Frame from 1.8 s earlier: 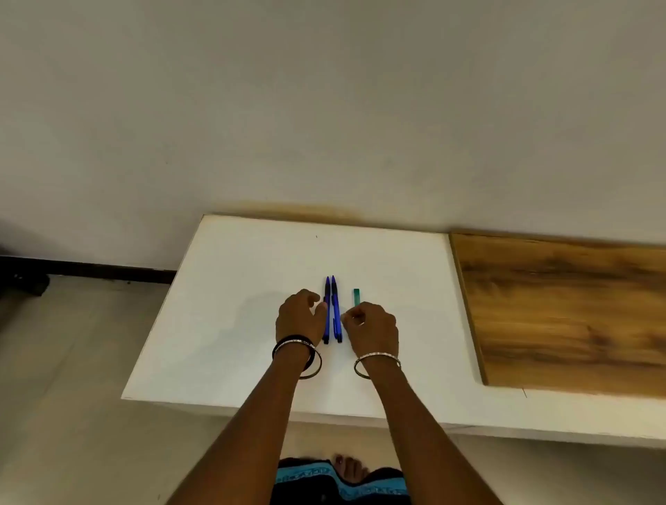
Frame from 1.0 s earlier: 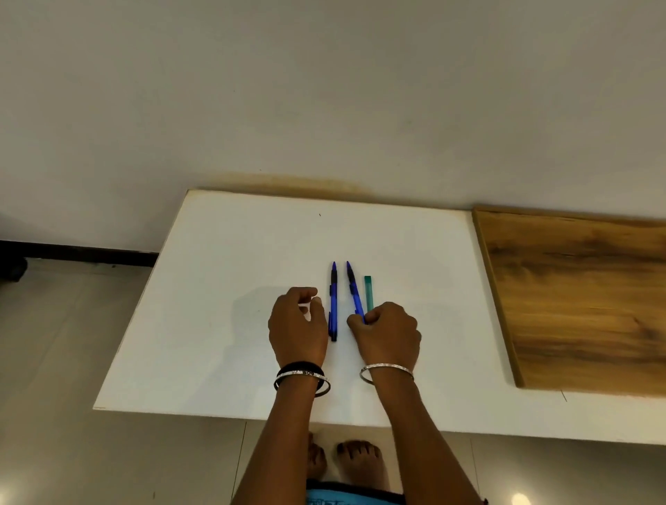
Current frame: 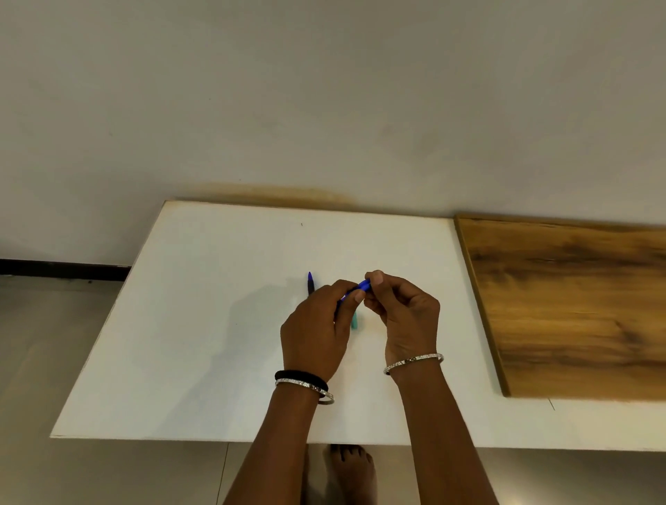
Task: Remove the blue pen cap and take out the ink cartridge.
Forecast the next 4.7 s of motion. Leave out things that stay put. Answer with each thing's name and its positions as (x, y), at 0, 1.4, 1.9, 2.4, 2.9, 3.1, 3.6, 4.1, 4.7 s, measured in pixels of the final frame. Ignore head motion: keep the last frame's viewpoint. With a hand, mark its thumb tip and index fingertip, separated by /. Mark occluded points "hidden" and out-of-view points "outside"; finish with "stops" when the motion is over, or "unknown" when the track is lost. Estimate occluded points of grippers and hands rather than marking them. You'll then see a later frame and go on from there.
blue mechanical pencil with black grip: (342, 300) (287, 280) (297, 289) (294, 293) (288, 279) (287, 277) (294, 279) (299, 283) (321, 293)
translucent teal lead case: (354, 321) (354, 321) (354, 321) (354, 321) (350, 311) (349, 308) (346, 301) (351, 283) (346, 276)
tiny white eraser plug: hidden (309, 260) (321, 268) (332, 276) (332, 288) (332, 292) (333, 303) stops
left hand: (357, 290)/(358, 285) (293, 268)/(294, 270) (308, 278)/(308, 275) (309, 278)/(313, 281) (296, 268)/(304, 271) (295, 267)/(304, 268) (300, 268)/(309, 271) (319, 278)/(317, 270) (349, 285)/(343, 280)
right hand: (376, 275)/(373, 274) (326, 297)/(328, 287) (327, 274)/(325, 270) (339, 272)/(334, 272) (334, 296)/(331, 293) (332, 300)/(330, 295) (344, 295)/(358, 299) (346, 280)/(356, 280) (357, 266)/(352, 267)

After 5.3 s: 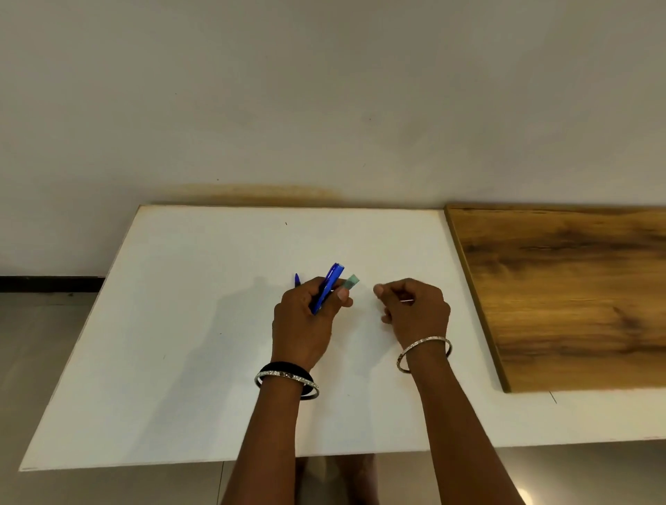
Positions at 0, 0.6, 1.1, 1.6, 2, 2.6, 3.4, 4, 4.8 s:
blue mechanical pencil with black grip: (322, 298) (314, 299) (305, 293) (301, 292) (299, 292) (302, 293) (301, 292) (298, 292) (296, 293)
translucent teal lead case: (348, 284) (342, 288) (335, 287) (332, 284) (331, 281) (334, 282) (332, 281) (329, 281) (325, 281)
left hand: (345, 285)/(349, 288) (336, 287)/(330, 289) (328, 283)/(321, 277) (325, 281)/(320, 275) (325, 280)/(321, 277) (327, 281)/(327, 279) (324, 280)/(329, 279) (322, 279)/(327, 277) (317, 279)/(322, 279)
right hand: (378, 285)/(381, 292) (363, 277)/(355, 280) (347, 297)/(340, 288) (345, 291)/(339, 283) (349, 281)/(345, 275) (359, 267)/(352, 266) (356, 262)/(354, 262) (357, 262)/(352, 257) (356, 261)/(359, 248)

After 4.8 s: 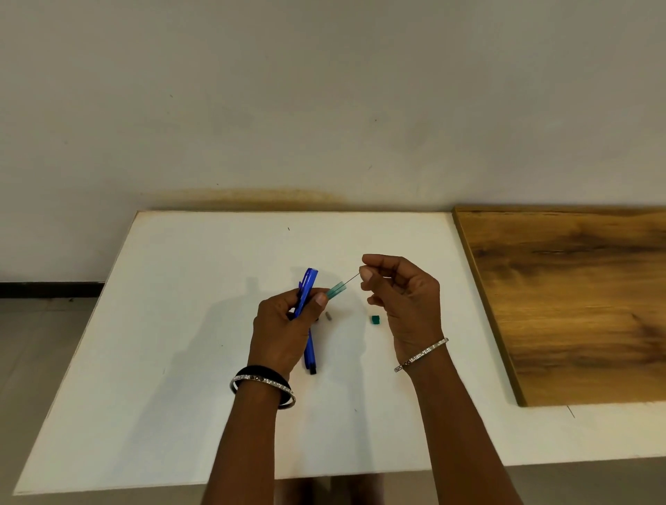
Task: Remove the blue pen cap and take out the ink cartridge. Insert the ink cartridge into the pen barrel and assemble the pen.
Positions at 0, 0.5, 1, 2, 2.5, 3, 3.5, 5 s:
blue mechanical pencil with black grip: (301, 304) (310, 311) (316, 312) (314, 309) (298, 292) (296, 293) (285, 294) (299, 310)
translucent teal lead case: (332, 293) (343, 302) (349, 305) (347, 298) (352, 324) (355, 334) hidden (353, 334)
thin pencil lead: (350, 280) (376, 264) (365, 271) hidden hidden hidden hidden hidden
left hand: (323, 290)/(328, 289) (331, 298)/(334, 298) (339, 300)/(338, 295) (341, 298)/(342, 294) (302, 269)/(319, 276) (296, 272)/(316, 277) (285, 273)/(306, 280) (319, 293)/(324, 297)
right hand: (364, 270)/(367, 257) (398, 258)/(403, 244) (388, 259)/(390, 246) (352, 286)/(350, 281) (352, 301)/(361, 299) (348, 305)/(353, 305) (324, 306)/(327, 300) (340, 284)/(334, 281)

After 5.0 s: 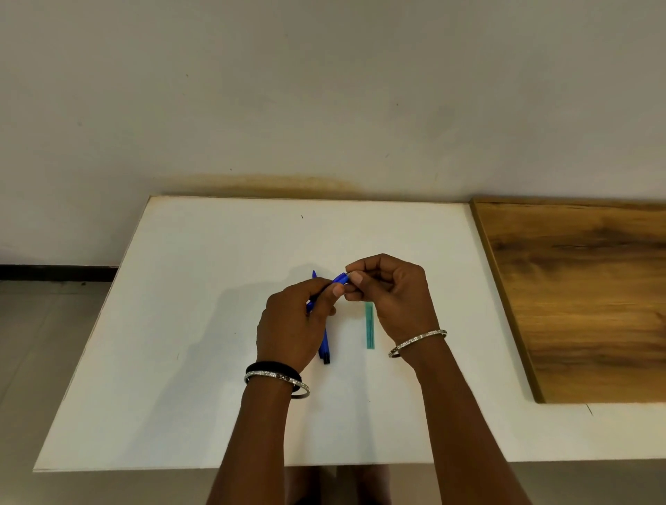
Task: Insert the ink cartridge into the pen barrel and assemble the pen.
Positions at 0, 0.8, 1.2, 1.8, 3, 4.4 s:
blue mechanical pencil with black grip: (315, 299) (288, 280) (293, 282) (306, 294) (393, 280) (427, 293)
small black pencil cap: hidden (329, 303) (341, 286) (341, 274) hidden hidden
tiny white eraser plug: hidden (293, 251) (300, 256) (336, 273) hidden hidden
left hand: (337, 282)/(340, 287) (290, 265)/(301, 264) (297, 267)/(306, 268) (327, 280)/(328, 275) (325, 275)/(349, 289) (368, 309)/(380, 297)
right hand: (356, 274)/(351, 271) (327, 305)/(326, 288) (341, 288)/(343, 280) (346, 277)/(344, 267) (437, 242)/(417, 251) (463, 260)/(465, 266)

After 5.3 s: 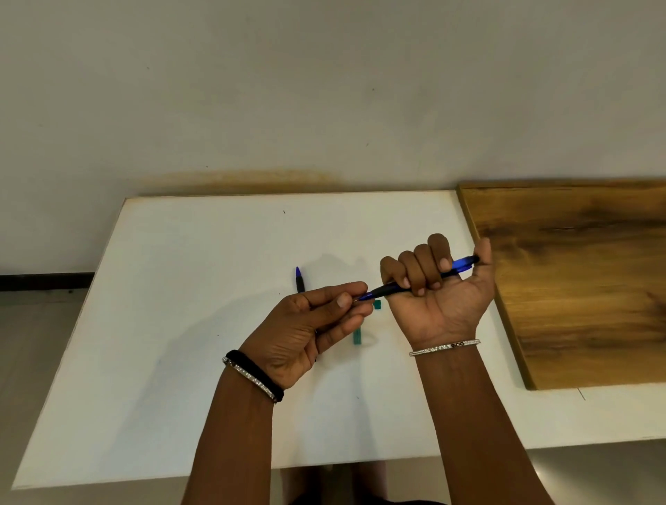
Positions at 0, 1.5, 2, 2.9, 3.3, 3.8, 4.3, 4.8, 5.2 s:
blue mechanical pencil with black grip: (416, 280) (432, 272) stops
left hand: (349, 298)/(364, 285) (358, 289)/(379, 282) stops
right hand: (473, 237)/(439, 269) (488, 234)/(457, 266) (481, 235)/(458, 267) (483, 228)/(457, 265) (486, 229)/(461, 265) (487, 231)/(461, 264) (479, 231)/(459, 265) stops

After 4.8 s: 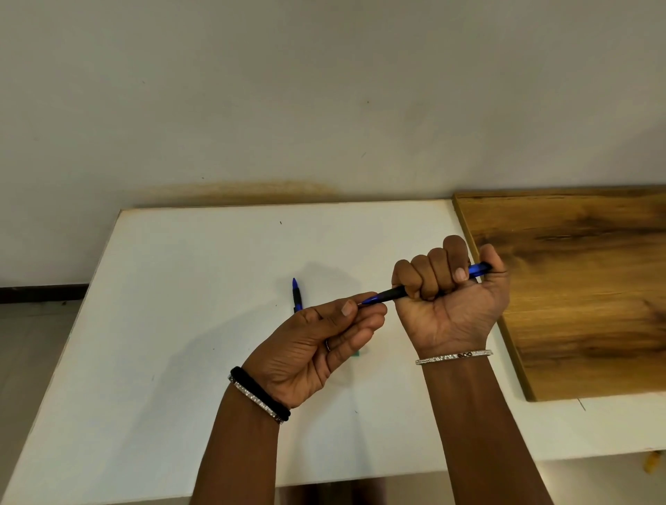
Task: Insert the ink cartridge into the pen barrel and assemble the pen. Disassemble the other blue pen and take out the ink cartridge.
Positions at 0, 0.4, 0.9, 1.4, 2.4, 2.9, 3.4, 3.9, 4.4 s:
blue mechanical pencil with black grip: (428, 284) (426, 284) (425, 286) (429, 284) (442, 288) (439, 284) (436, 280) (388, 265) (368, 295)
blue mechanical pencil with black grip: (298, 304) (298, 304) (298, 304) (298, 304) (298, 304) (298, 304) (298, 304) (298, 304) (287, 325)
left hand: (353, 306)/(375, 296) (353, 306)/(375, 296) (351, 308)/(373, 297) (357, 310)/(372, 307) (353, 309)/(371, 308) (358, 306)/(375, 301) (351, 303)/(364, 303) (300, 299)/(294, 310) (302, 321)/(290, 328)
right hand: (473, 242)/(455, 277) (474, 243)/(453, 276) (474, 242)/(453, 277) (475, 239)/(448, 275) (497, 256)/(466, 281) unknown

